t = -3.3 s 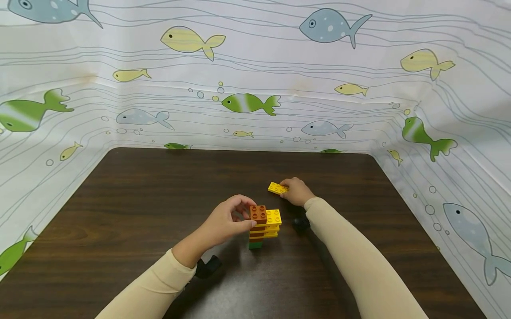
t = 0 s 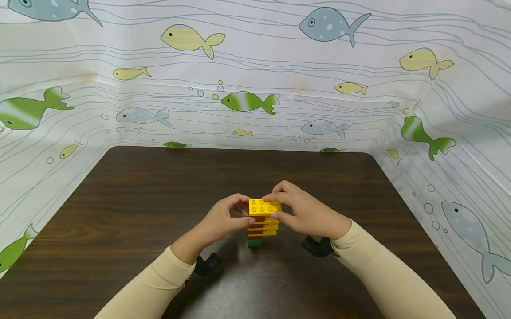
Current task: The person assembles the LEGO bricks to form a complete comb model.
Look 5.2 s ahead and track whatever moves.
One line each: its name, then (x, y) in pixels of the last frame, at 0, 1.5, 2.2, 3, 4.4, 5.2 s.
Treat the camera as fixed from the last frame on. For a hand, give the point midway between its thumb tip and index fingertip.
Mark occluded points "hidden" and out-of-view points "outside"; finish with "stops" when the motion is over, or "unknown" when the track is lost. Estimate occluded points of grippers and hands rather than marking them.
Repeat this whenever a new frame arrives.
flat yellow LEGO plate: (265, 207) (264, 209) (265, 208) (264, 208) (264, 195) (263, 181)
brown and yellow LEGO comb with green handle: (257, 227) (257, 228) (257, 227) (257, 227) (258, 219) (259, 209)
left hand: (249, 215) (248, 212) (247, 211) (244, 224) (249, 220) (249, 212)
right hand: (264, 211) (262, 213) (262, 210) (270, 223) (268, 217) (268, 210)

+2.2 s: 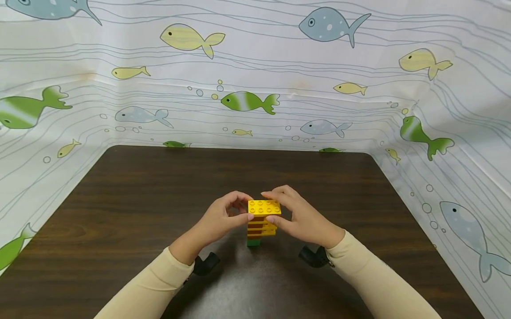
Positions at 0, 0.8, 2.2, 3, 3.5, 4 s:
flat yellow LEGO plate: (264, 208) (264, 208) (264, 195) (263, 181) (262, 178) (261, 176)
brown and yellow LEGO comb with green handle: (256, 227) (256, 227) (258, 219) (259, 209) (258, 205) (257, 202)
left hand: (247, 211) (244, 224) (248, 220) (249, 212) (248, 209) (247, 204)
right hand: (262, 210) (270, 223) (267, 216) (268, 210) (266, 207) (265, 204)

